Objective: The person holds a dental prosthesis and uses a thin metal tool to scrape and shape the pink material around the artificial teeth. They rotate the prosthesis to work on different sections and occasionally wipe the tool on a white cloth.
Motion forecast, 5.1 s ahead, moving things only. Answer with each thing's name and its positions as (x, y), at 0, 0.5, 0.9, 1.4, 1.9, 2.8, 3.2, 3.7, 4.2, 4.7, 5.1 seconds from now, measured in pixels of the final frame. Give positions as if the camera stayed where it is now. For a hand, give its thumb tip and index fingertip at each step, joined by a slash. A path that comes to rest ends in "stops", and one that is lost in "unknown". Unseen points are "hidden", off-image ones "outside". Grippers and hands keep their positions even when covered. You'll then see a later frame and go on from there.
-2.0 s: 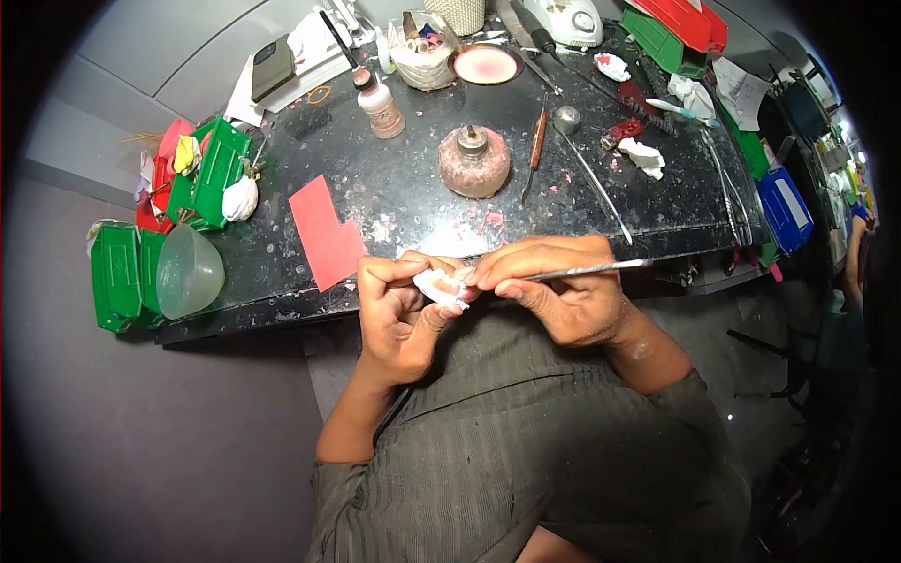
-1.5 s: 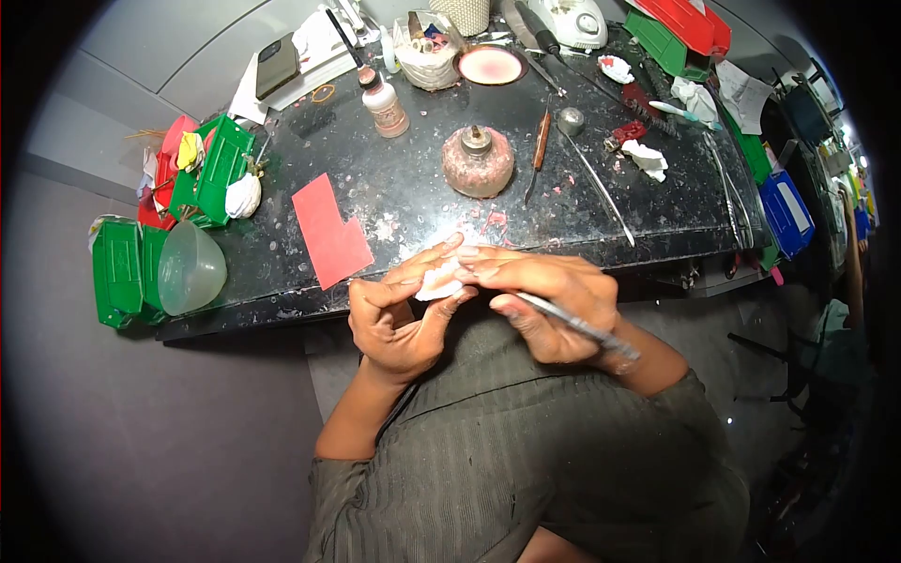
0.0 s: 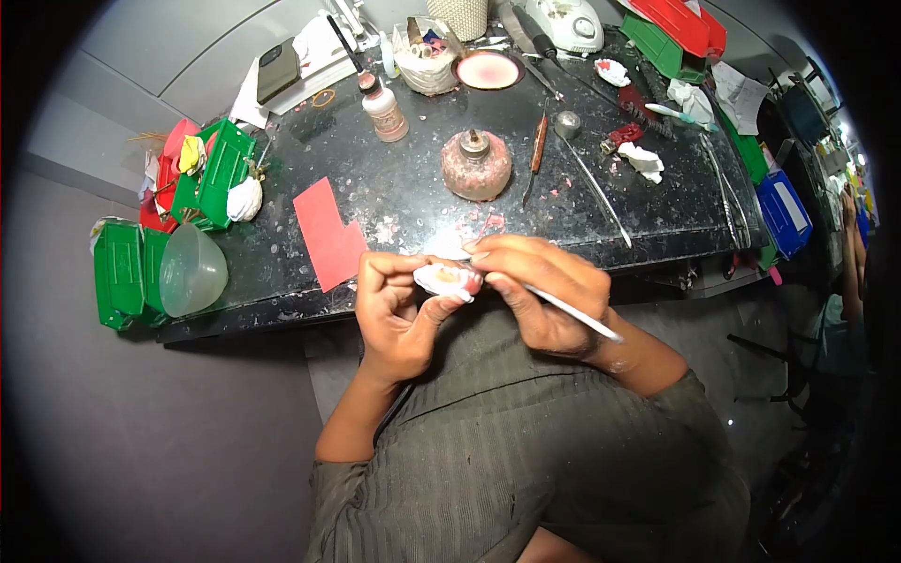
white and pink dental prosthesis: (446, 281) (425, 295) (432, 298) (434, 297) (435, 295) (438, 292) (415, 289) (403, 290) (406, 286) (429, 275) (450, 280)
flat metal wax knife: (552, 300) (544, 281) (527, 322) (530, 324) (538, 308) (535, 296) (622, 192) (607, 170) stops
thin double-ended metal carver: (597, 187) (597, 187) (597, 187) (597, 187) (597, 187) (597, 187) (597, 187) (597, 187) (622, 194) (711, 175) (560, 304)
left hand: (454, 296)/(417, 266) (369, 270)/(435, 248) (370, 276)/(433, 258) (377, 278)/(432, 256) (378, 280)/(435, 261) (389, 281)/(432, 259) (335, 247)/(422, 247) (362, 248)/(427, 256) (368, 245)/(428, 259) (446, 299)/(442, 225) (489, 315)/(454, 227)
right hand: (491, 277)/(487, 251) (489, 275)/(480, 260) (468, 304)/(458, 285) (469, 305)/(460, 287) (469, 306)/(461, 293) (473, 292)/(465, 280) (569, 188)/(562, 196) (593, 190)/(619, 206) (650, 219)/(649, 217) (703, 196)/(703, 192) (498, 284)/(497, 264)

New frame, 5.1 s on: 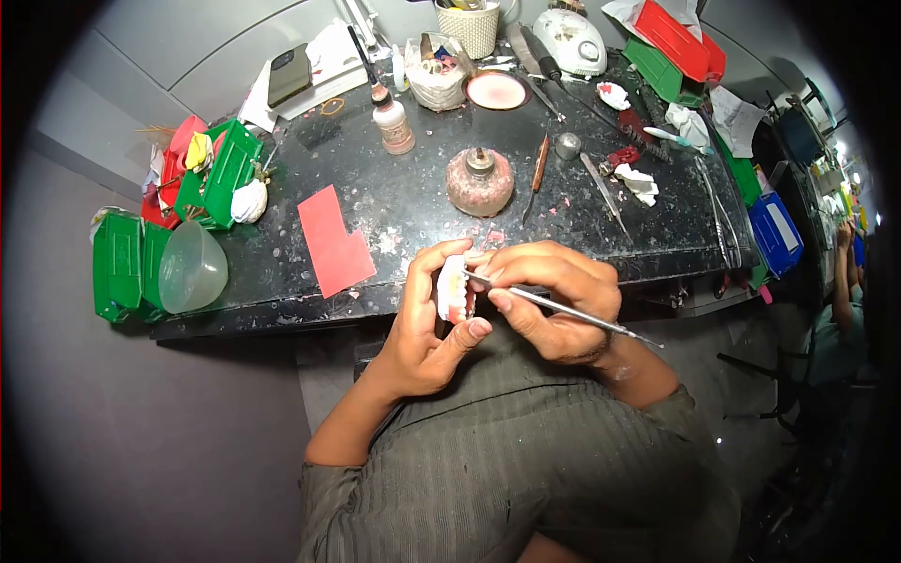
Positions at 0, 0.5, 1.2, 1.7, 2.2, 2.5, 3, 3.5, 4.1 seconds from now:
thin double-ended metal carver: (565, 310) (558, 322) (554, 323) (556, 312) (551, 321) (551, 324) (555, 316) stops
right hand: (500, 295)/(500, 275) (494, 302)/(485, 287) (497, 298)/(486, 284) (496, 300)/(487, 285) (490, 298)/(483, 284) (489, 304)/(479, 289) (493, 295)/(483, 283) stops

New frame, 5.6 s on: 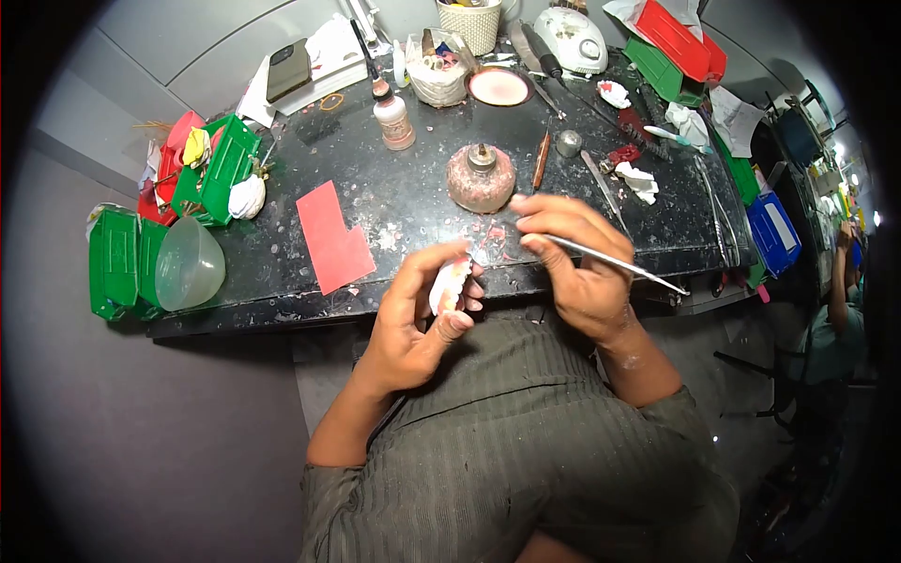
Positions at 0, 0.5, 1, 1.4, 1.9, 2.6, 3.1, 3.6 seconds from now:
white and pink dental prosthesis: (450, 286) (433, 271) (455, 276) (450, 281) (461, 290) (461, 289) (465, 291) hidden
thin double-ended metal carver: (605, 258) (635, 235) (605, 254) (608, 258) (584, 289) (584, 274) (581, 276) (577, 283)
left hand: (478, 322)/(449, 231) (403, 276)/(417, 223) (475, 302)/(457, 227) (472, 304)/(452, 228) (482, 317)/(474, 247) stops
right hand: (529, 232)/(523, 222) (556, 215)/(555, 208) (537, 241)/(528, 230) (532, 253)/(528, 245) (504, 295)/(502, 281) (504, 290)/(501, 279) stops

